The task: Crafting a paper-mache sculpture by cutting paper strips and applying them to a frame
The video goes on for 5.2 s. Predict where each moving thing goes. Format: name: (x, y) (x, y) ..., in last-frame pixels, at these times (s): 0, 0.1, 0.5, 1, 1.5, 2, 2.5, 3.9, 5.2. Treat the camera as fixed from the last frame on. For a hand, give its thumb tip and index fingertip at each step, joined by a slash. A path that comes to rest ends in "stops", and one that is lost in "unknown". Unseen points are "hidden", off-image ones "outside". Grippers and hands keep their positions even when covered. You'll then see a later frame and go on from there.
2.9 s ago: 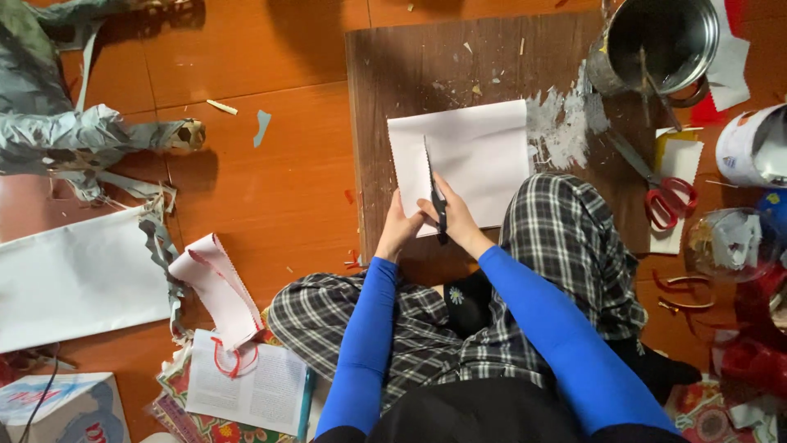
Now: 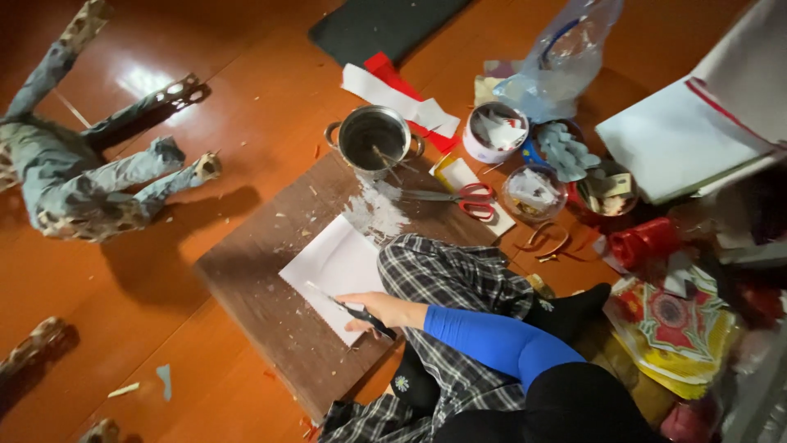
black-handled pinking shears: (354, 313) (349, 315) (342, 333) (322, 342) (350, 385) (349, 388) (346, 387) (322, 352) (309, 325)
folded white paper stack: (334, 273) (334, 273) (321, 313) (306, 315) (268, 348) (278, 342) (292, 352) (322, 347) (340, 318)
right hand: (348, 333)/(335, 299) (341, 332)/(332, 301) (332, 347)/(325, 320) (320, 362)/(308, 334) (344, 406)/(339, 373) (344, 413)/(336, 380) (340, 409)/(335, 379) (309, 373)/(311, 340) (301, 339)/(296, 313)

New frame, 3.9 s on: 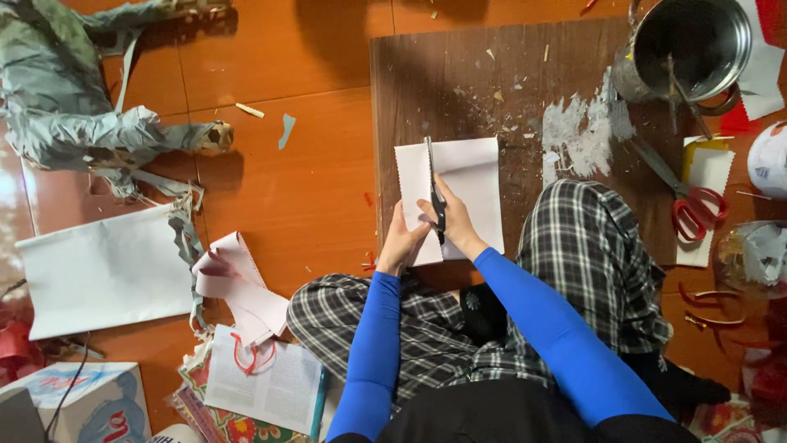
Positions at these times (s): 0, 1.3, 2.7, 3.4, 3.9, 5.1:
black-handled pinking shears: (435, 193) (446, 162) (472, 175) (461, 177) (490, 190) (460, 225)
folded white paper stack: (450, 197) (477, 179) (439, 164) (432, 164) (433, 161) (439, 166)
left hand: (434, 230)/(415, 197) (263, 245)/(236, 233) (437, 207)/(421, 189) (441, 207)/(419, 190) (442, 203)/(417, 184) (452, 210)/(430, 193)
right hand: (414, 203)/(431, 173) (433, 171)/(441, 139) (457, 146)/(453, 138) (454, 200)/(459, 163) (473, 206)/(486, 168) (445, 239)/(454, 209)

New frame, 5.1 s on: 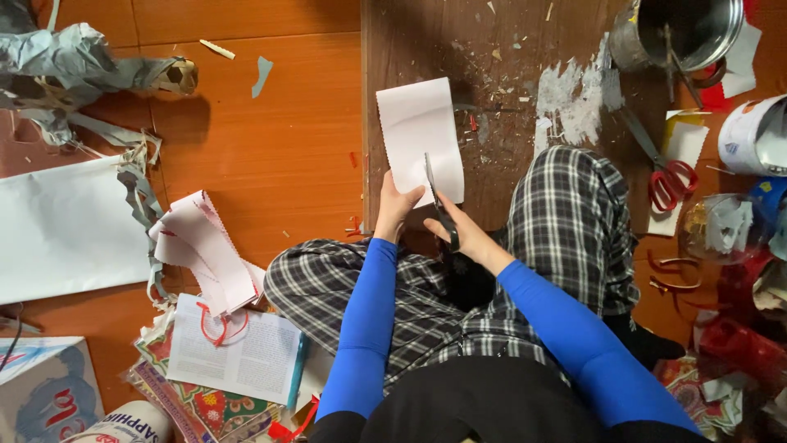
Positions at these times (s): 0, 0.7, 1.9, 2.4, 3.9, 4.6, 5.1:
black-handled pinking shears: (439, 207) (438, 198) (437, 168) (434, 159) (591, 257) (598, 287) (602, 243)
folded white paper stack: (419, 141) (425, 146) (431, 164) (435, 166) (403, 165) stops
left hand: (429, 190)/(405, 170) (427, 193)/(394, 157) (432, 204)/(398, 161) (434, 201)/(398, 158) (445, 233)/(440, 223) (449, 253)/(436, 248) (435, 255)/(429, 249)
right hand: (423, 221)/(432, 189) (417, 209)/(430, 175) (418, 179)/(434, 148) (413, 174)/(431, 137) (566, 278)/(598, 253) (593, 296)/(591, 263) (574, 259)/(603, 245)

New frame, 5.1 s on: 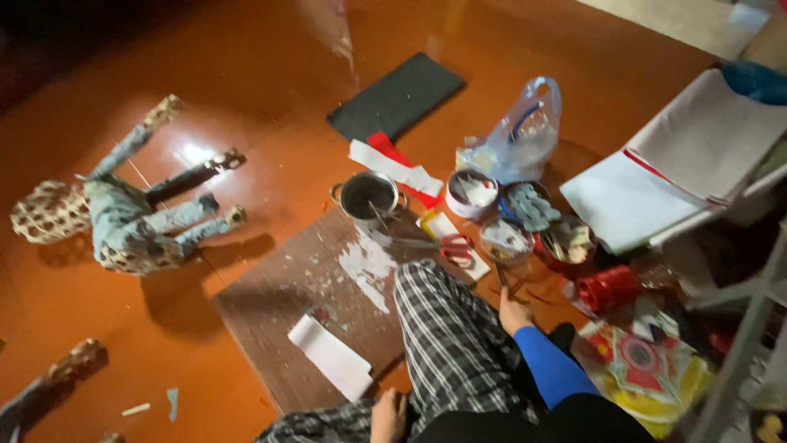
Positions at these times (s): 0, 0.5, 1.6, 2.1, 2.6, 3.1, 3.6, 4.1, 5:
smaller papered bamboo animal frame: (125, 224) (125, 224) (125, 224) (125, 224) (125, 224) (125, 224) (150, 194) (209, 184) (209, 184)
larger papered bamboo animal frame: (49, 384) (49, 384) (49, 384) (49, 384) (49, 384) (49, 384) (49, 384) (49, 384) (51, 437)
left hand: (408, 391)/(402, 391) (408, 388)/(406, 387) (380, 399)/(384, 394) (304, 403)/(281, 405) (278, 397)/(282, 404) (265, 407)/(270, 416) (267, 416)/(270, 423) (275, 412)/(274, 421) (279, 402)/(277, 408)
right hand: (505, 307)/(506, 284) (497, 309)/(499, 313) (501, 320)/(513, 331) (413, 257)/(420, 254) (353, 256)/(354, 253) (183, 220)/(148, 206) (264, 182)/(232, 162) (103, 409)/(55, 408) (214, 356)/(162, 344)

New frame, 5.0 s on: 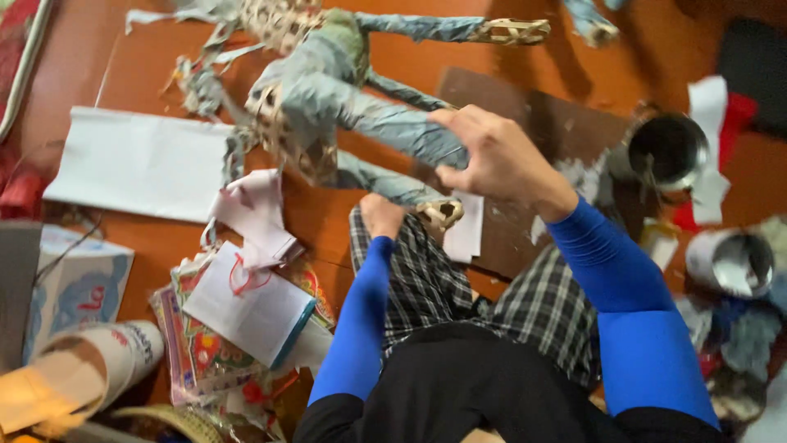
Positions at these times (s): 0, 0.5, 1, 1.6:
larger papered bamboo animal frame: (314, 86) (444, 174) (458, 61) (479, 133)
left hand: (391, 207)/(386, 208) (441, 170)/(450, 158) (382, 162)/(364, 148) (401, 204)/(378, 182)
right hand: (441, 175)/(431, 114) (458, 282)/(483, 219) (590, 237)/(615, 211) (498, 241)/(518, 222)

